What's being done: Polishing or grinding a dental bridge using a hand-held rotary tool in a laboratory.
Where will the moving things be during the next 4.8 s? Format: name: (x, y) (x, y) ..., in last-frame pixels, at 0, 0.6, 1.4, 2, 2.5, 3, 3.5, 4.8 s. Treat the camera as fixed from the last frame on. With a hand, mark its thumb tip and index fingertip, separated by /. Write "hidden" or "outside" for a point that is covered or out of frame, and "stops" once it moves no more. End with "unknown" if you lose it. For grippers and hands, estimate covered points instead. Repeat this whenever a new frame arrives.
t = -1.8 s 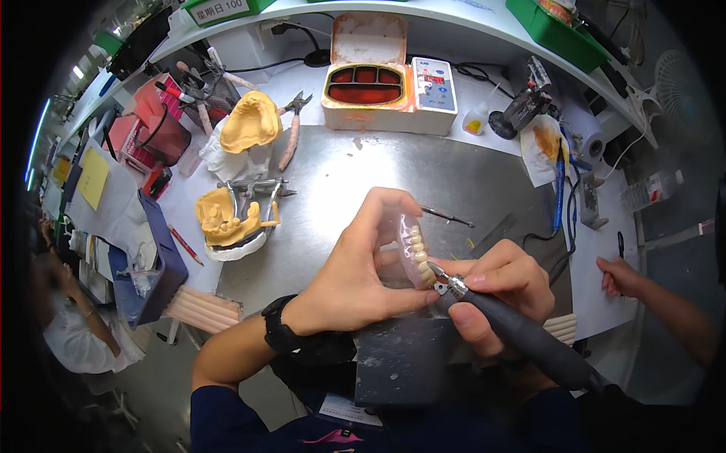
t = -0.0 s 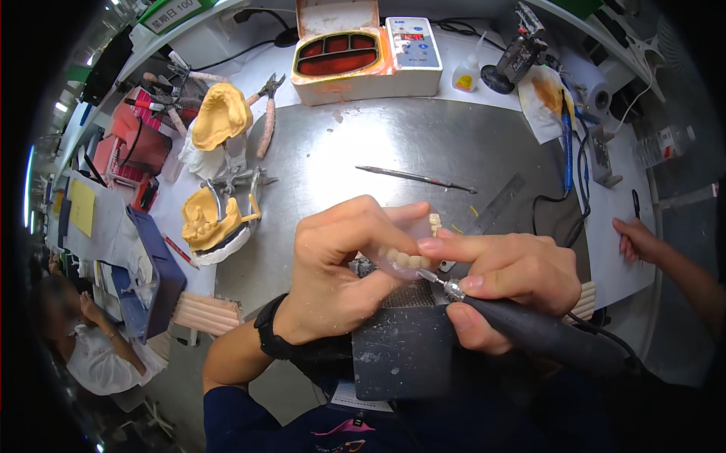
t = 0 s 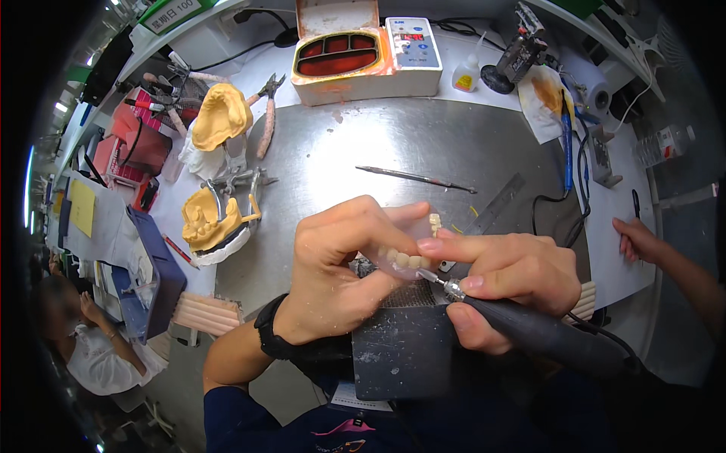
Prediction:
dark gray rotary handpiece: (533, 328) (542, 328) (540, 330) (532, 345) (535, 326) (538, 325) (549, 320) (519, 333)
left hand: (414, 258)/(415, 255) (425, 270)/(415, 255) (423, 269)/(418, 259) (422, 266)/(417, 254) (420, 265)/(419, 254) (421, 270)/(419, 258) (423, 270)/(418, 256) (416, 252)/(400, 253)
right hand: (441, 307)/(466, 286) (461, 312)/(482, 288) (448, 314)/(473, 294) (451, 348)/(477, 315) (453, 310)/(472, 291) (454, 311)/(476, 289) (463, 319)/(486, 285) (445, 306)/(465, 284)

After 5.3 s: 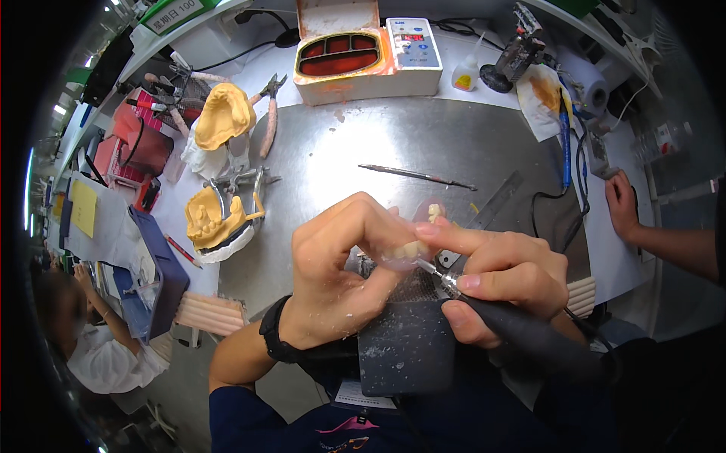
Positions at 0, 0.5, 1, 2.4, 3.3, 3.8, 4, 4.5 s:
dark gray rotary handpiece: (517, 326) (503, 341) (517, 328) (504, 335) (538, 302) (508, 336) (511, 331) (491, 342)
left hand: (417, 249)/(405, 244) (416, 248)/(404, 242) (419, 251)/(403, 246) (422, 255)/(399, 251) (416, 243)/(412, 233) (414, 250)/(406, 244) (418, 255)/(408, 243) (424, 262)/(411, 249)
right hand: (446, 306)/(468, 281) (432, 335)/(456, 308) (449, 307)/(469, 283) (435, 318)/(464, 295) (484, 302)/(506, 255) (445, 323)/(467, 294) (452, 330)/(473, 296) (432, 349)/(458, 318)

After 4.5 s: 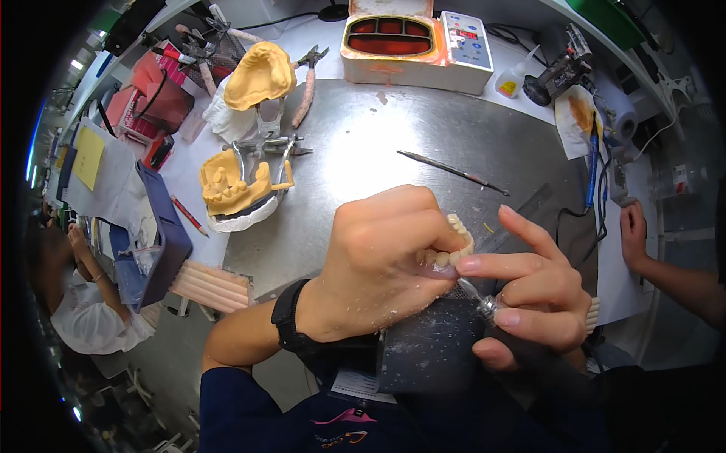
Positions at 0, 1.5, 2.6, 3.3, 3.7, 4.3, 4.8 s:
pink denture with white teeth: (451, 254) (470, 277) (474, 286) (477, 287) (478, 281) stops
dark gray rotary handpiece: (528, 348) (561, 301) stops
left hand: (460, 260)/(452, 245) (467, 287)/(474, 252) (463, 315)/(434, 299) (466, 316)/(455, 291) (468, 307)/(456, 286) (454, 304)/(459, 298) (461, 304)/(442, 288)
right hand: (464, 350)/(502, 321) (477, 312)/(537, 260) (480, 320)/(539, 269) (482, 325)/(539, 266) (481, 320)/(540, 263) (478, 304)/(530, 269) (479, 299)/(531, 263)

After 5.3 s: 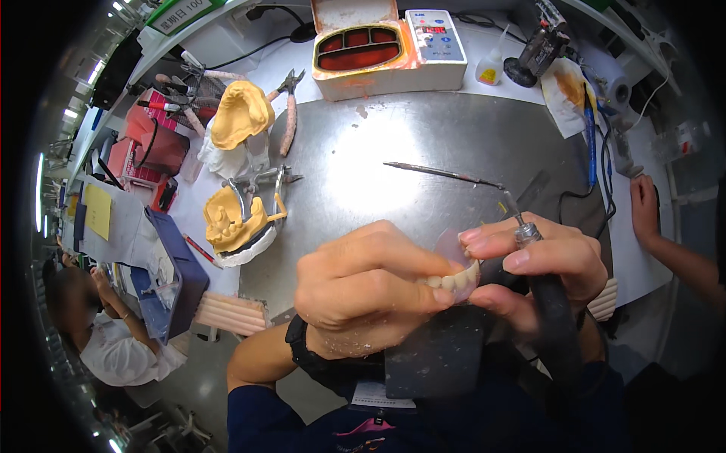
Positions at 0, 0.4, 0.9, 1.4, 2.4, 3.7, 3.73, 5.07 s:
pink denture with white teeth: (457, 275) (458, 274) (451, 277) (465, 247) (463, 242) (462, 254) (463, 254) (453, 258)
dark gray rotary handpiece: (551, 301) (551, 301) (554, 277) (573, 300) (523, 337) (542, 333) (543, 333) (524, 344)
left hand: (457, 298)/(453, 292) (450, 293)/(455, 287) (444, 280)/(431, 245) (432, 263)/(454, 240) (423, 279)/(451, 248) (429, 272)/(451, 257) (429, 271)/(451, 256) (454, 279)/(432, 263)
right hand: (465, 297)/(503, 256) (465, 298)/(503, 259) (474, 285)/(512, 227) (531, 337)/(543, 251) (469, 341)/(497, 301) (478, 331)/(500, 297) (479, 331)/(500, 297) (474, 344)/(499, 310)

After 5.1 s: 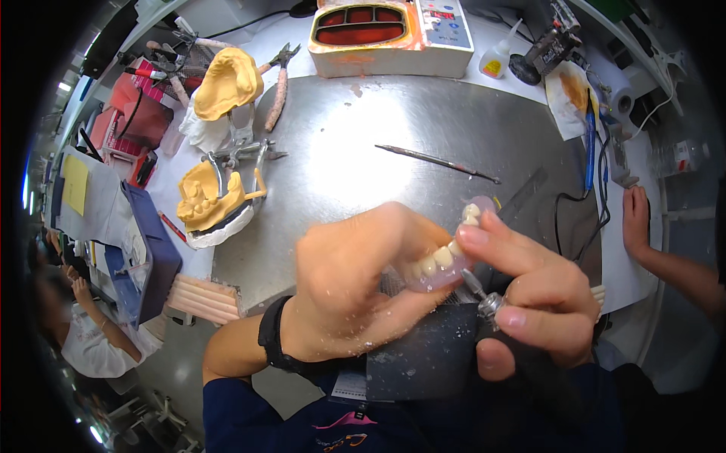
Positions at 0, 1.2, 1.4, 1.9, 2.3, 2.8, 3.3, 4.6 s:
dark gray rotary handpiece: (526, 351) (512, 369) (522, 366) (525, 364) (521, 368) (523, 402) (532, 366) (523, 362)
left hand: (447, 275)/(426, 256) (436, 283)/(422, 273) (437, 282)/(422, 268) (437, 278)/(424, 273) (431, 278)/(421, 275) (434, 266)/(418, 257) (439, 261)/(438, 251) (435, 266)/(427, 265)
right hand: (470, 349)/(503, 314) (455, 362)/(493, 328) (455, 360)/(495, 326) (460, 345)/(499, 322) (453, 351)/(490, 328) (469, 387)/(500, 373) (465, 352)/(507, 320) (460, 342)/(502, 314)

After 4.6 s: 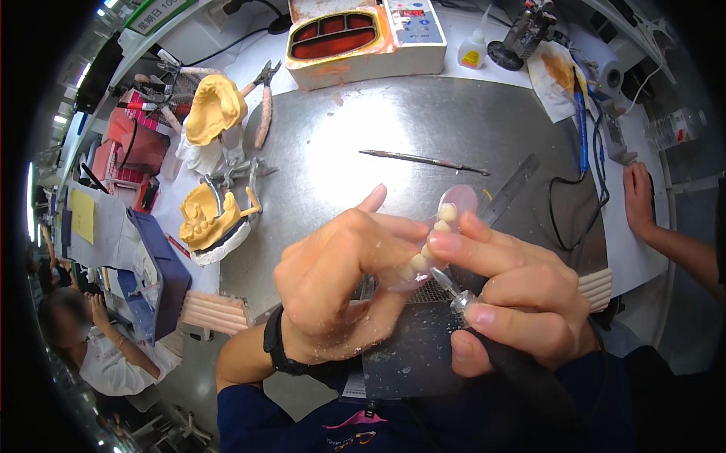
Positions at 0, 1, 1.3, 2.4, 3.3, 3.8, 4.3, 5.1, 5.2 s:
dark gray rotary handpiece: (507, 357) (501, 409) (519, 352) (507, 359) (509, 349) stops
left hand: (420, 264)/(407, 265) (422, 260)/(410, 252) (424, 260)/(412, 256) (404, 265)/(406, 257) (402, 258)/(401, 254) (414, 258)/(407, 259) stops
right hand: (444, 338)/(479, 309) (438, 396)/(466, 377) (455, 338)/(489, 315) (441, 338)/(473, 309) (446, 326)/(476, 303) (442, 334)/(474, 305) (439, 338)/(469, 307) stops

